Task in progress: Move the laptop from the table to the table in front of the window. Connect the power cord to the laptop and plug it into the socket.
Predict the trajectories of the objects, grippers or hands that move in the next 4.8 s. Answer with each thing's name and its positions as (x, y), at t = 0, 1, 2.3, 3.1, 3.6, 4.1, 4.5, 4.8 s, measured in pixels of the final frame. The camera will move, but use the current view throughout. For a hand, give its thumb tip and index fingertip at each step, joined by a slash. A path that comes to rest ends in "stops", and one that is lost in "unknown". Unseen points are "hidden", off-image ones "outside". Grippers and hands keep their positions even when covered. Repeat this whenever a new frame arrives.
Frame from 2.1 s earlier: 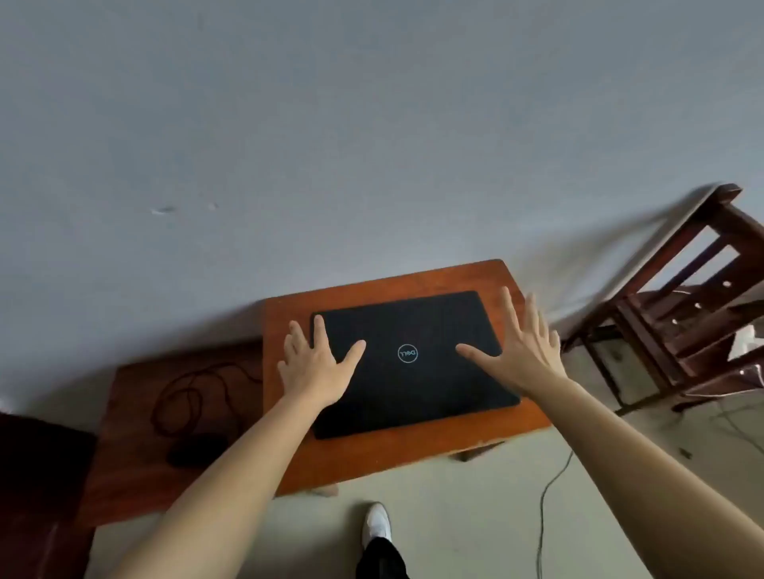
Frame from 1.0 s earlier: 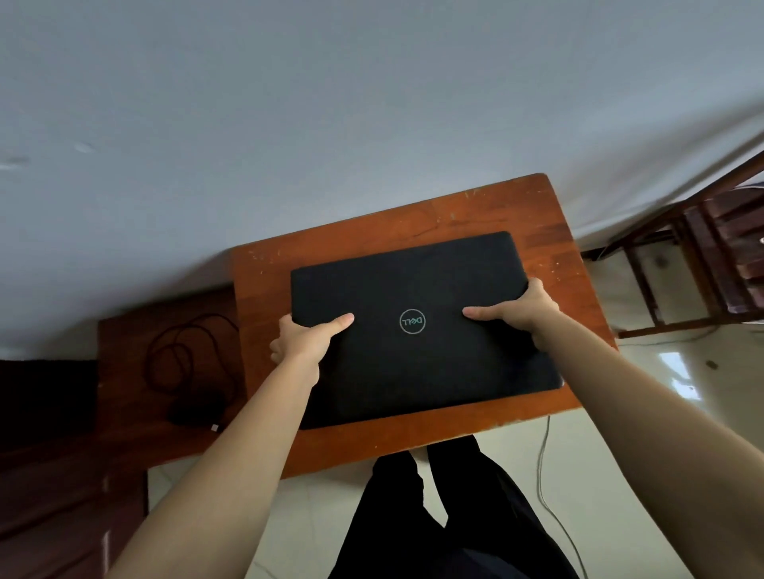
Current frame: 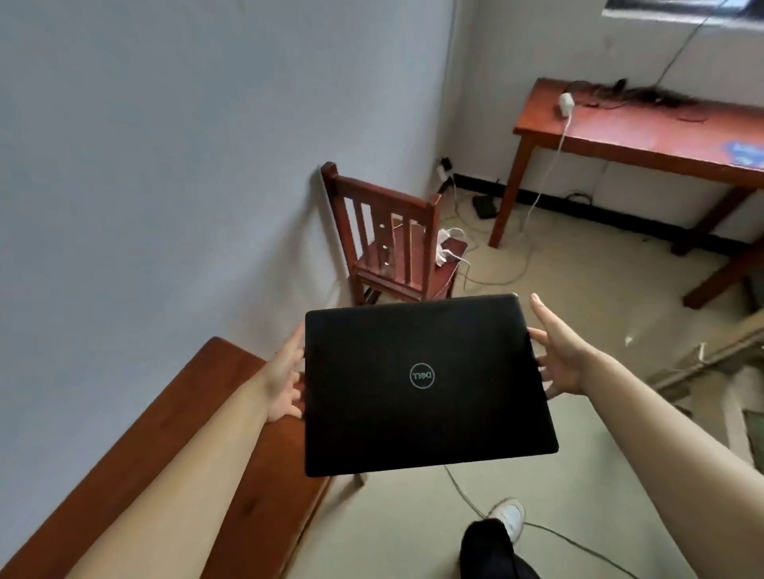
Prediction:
black Dell laptop: (425, 383) (666, 205) (684, 138) (665, 153) (667, 151) (679, 136) stops
left hand: (311, 320)/(315, 344) (612, 135)/(591, 166) (652, 95)/(642, 112) (641, 106)/(626, 120) (648, 102)/(627, 118) (663, 80)/(646, 94) (643, 76)/(629, 81) (615, 81)/(604, 85)
right hand: (531, 294)/(519, 326) outside/(747, 184) (761, 97)/(746, 104) (738, 103)/(727, 135) (744, 103)/(732, 130) (739, 90)/(732, 105) (691, 90)/(687, 97) (657, 92)/(654, 98)

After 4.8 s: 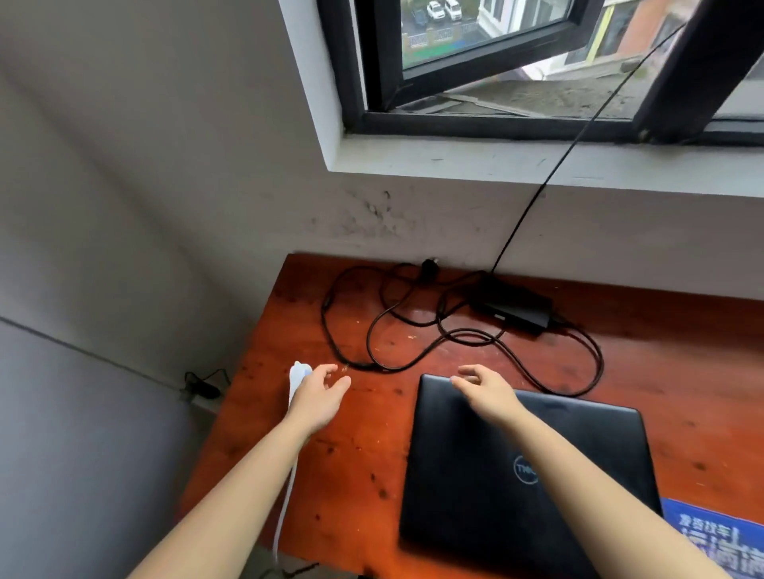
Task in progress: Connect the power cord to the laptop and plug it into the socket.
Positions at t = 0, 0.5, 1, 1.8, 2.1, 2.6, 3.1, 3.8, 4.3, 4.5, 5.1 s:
black power cord with adapter: (448, 325) (448, 325) (437, 325) (442, 331) (444, 330) (445, 328) (442, 330) (428, 336) stops
left hand: (347, 378)/(337, 367) (364, 375)/(363, 354) (368, 393)/(371, 386) (393, 394)/(395, 386) (392, 393)/(398, 384) (394, 391)/(400, 383) stops
right hand: (451, 380)/(455, 372) (418, 380)/(424, 364) (426, 372)/(435, 356) (453, 394)/(462, 372) stops

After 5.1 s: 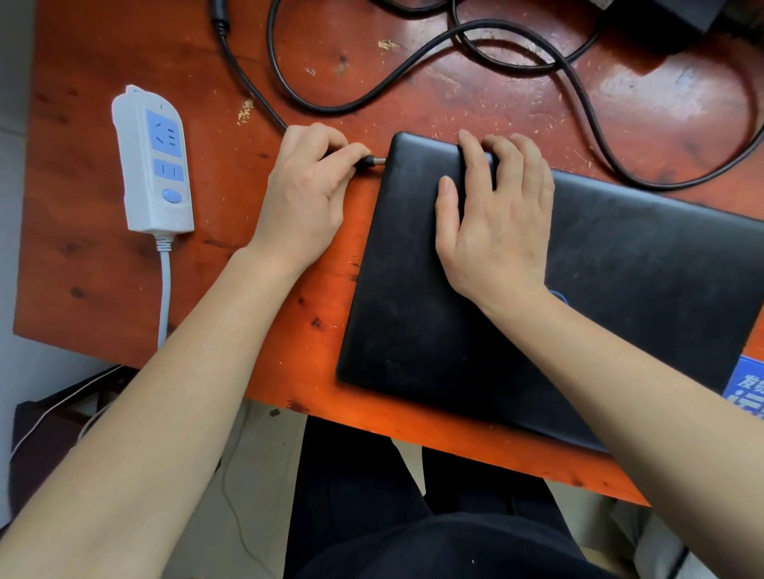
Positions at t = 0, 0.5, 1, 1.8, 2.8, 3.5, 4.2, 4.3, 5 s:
black power cord with adapter: (424, 48) (432, 45) (434, 45) (372, 93) (379, 89) (395, 68) (444, 26) (443, 28) (436, 15)
left hand: (347, 160)/(359, 148) (346, 158)/(362, 147) (340, 157)/(363, 138) (341, 154)/(365, 147) (353, 154)/(372, 146) (357, 165)/(369, 145) (360, 161)/(368, 148) (362, 164)/(369, 153) (359, 154)/(361, 118)
right hand: (459, 177)/(481, 133) (457, 178)/(480, 136) (455, 179)/(479, 136) (454, 177)/(521, 134) (456, 177)/(510, 143) (454, 176)/(509, 144) (453, 177)/(510, 146) (453, 177)/(510, 146) (450, 184)/(505, 155)

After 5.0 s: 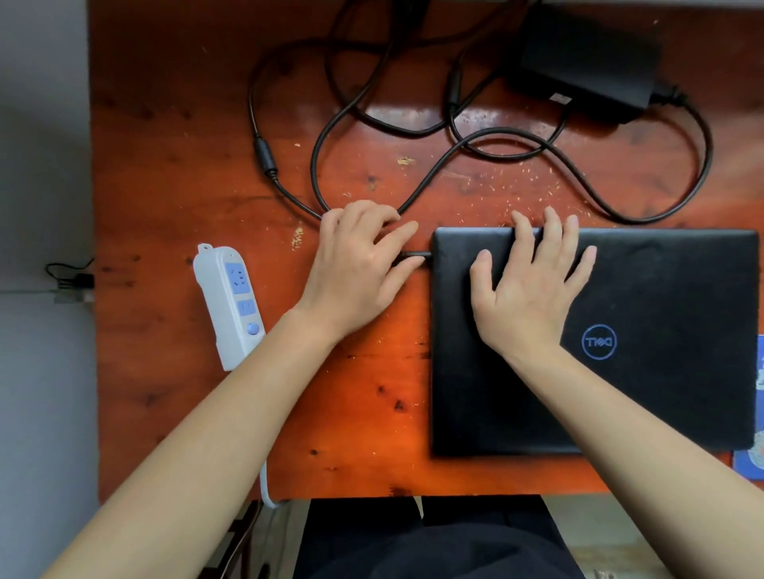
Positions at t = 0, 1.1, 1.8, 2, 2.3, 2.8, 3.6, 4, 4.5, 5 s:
black power cord with adapter: (454, 137) (458, 112) (446, 138) (434, 174) (371, 216) (376, 244) (462, 247) (480, 253) (488, 288) (476, 276)
white power strip with blue sockets: (229, 306) (229, 306) (185, 315) (173, 315) (75, 310) (48, 341) (61, 366) (41, 375) (42, 383) (51, 390)
left hand: (410, 250)/(402, 220) (344, 202)/(285, 170) (206, 319)/(172, 309) (203, 318)/(160, 284) (157, 335)/(54, 263) (163, 385)/(31, 288) (187, 408)/(53, 297) (175, 421)/(37, 304) (175, 415)/(10, 295) (151, 427)/(7, 297)
right hand: (489, 254)/(522, 219) (431, 56)/(437, 1) (363, 21)/(311, 140) (199, 175)/(230, 257) (163, 306)/(203, 374) (167, 377)/(131, 374) (230, 383)/(190, 319) (207, 370)/(182, 321) (174, 404)/(189, 344) (133, 400)/(217, 376)

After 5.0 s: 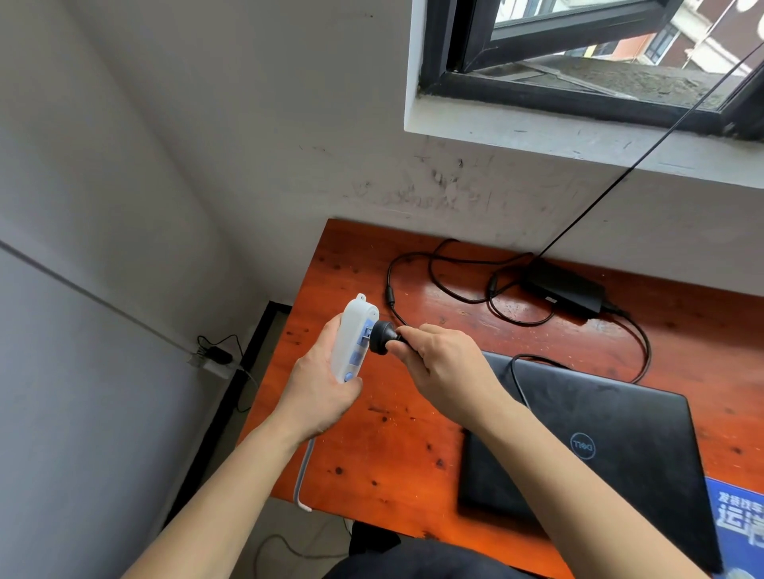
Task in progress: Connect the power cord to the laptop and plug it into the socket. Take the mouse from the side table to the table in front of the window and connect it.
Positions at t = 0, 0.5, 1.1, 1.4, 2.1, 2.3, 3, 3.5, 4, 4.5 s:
black power cord with adapter: (495, 308) (493, 304) (498, 293) (501, 290) (496, 324) (495, 312) (482, 308) (507, 346) (507, 346) hidden
white power strip with blue sockets: (355, 339) (359, 328) (367, 322) (367, 317) (351, 351) (336, 352) (324, 363) (307, 393) hidden hidden
left hand: (358, 376)/(350, 310) (358, 366)/(353, 295) (369, 359)/(372, 300) (375, 359)/(381, 299) (357, 382)/(340, 337) (347, 377)/(325, 353) (333, 372)/(307, 344) (216, 267)/(173, 233) outside unknown
right hand: (393, 340)/(403, 350) (396, 329)/(410, 341) (396, 315)/(414, 331) (397, 308)/(417, 331) (498, 412)/(507, 424) (485, 364)/(485, 369) (454, 319)/(461, 313) (350, 239)/(376, 188) outside/(100, 506) unknown

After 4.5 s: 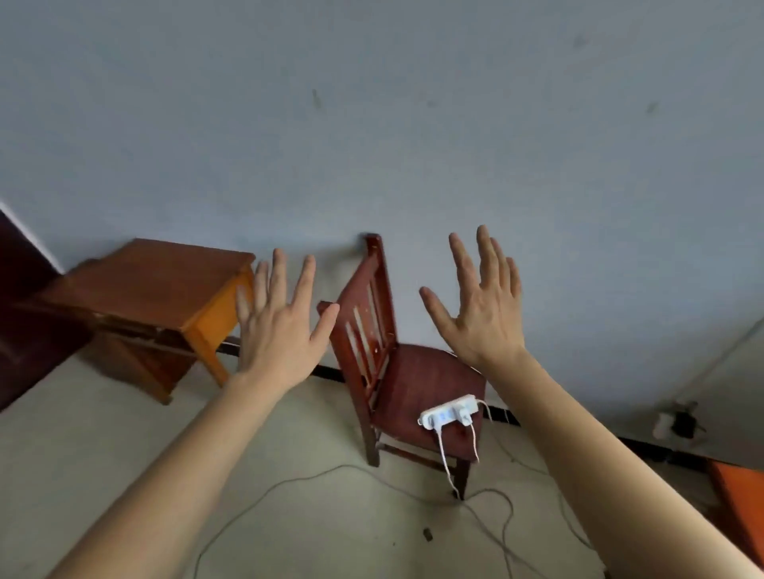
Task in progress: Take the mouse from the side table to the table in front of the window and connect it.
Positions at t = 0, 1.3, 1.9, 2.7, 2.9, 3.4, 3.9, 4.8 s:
black wired mouse: hidden (69, 301) (69, 301) (69, 301) (69, 301) (71, 302) (58, 291) (39, 277)
left hand: (333, 303)/(305, 259) outside outside (15, 229)/(24, 218) (34, 243)/(48, 234) (53, 304)/(72, 293) (46, 294)/(57, 280) (27, 280)/(35, 267)
right hand: (428, 290)/(458, 239) outside outside (49, 230)/(63, 209) (56, 248)/(77, 234) (77, 307)/(97, 306) (78, 309)/(99, 303) (59, 299)/(70, 310)

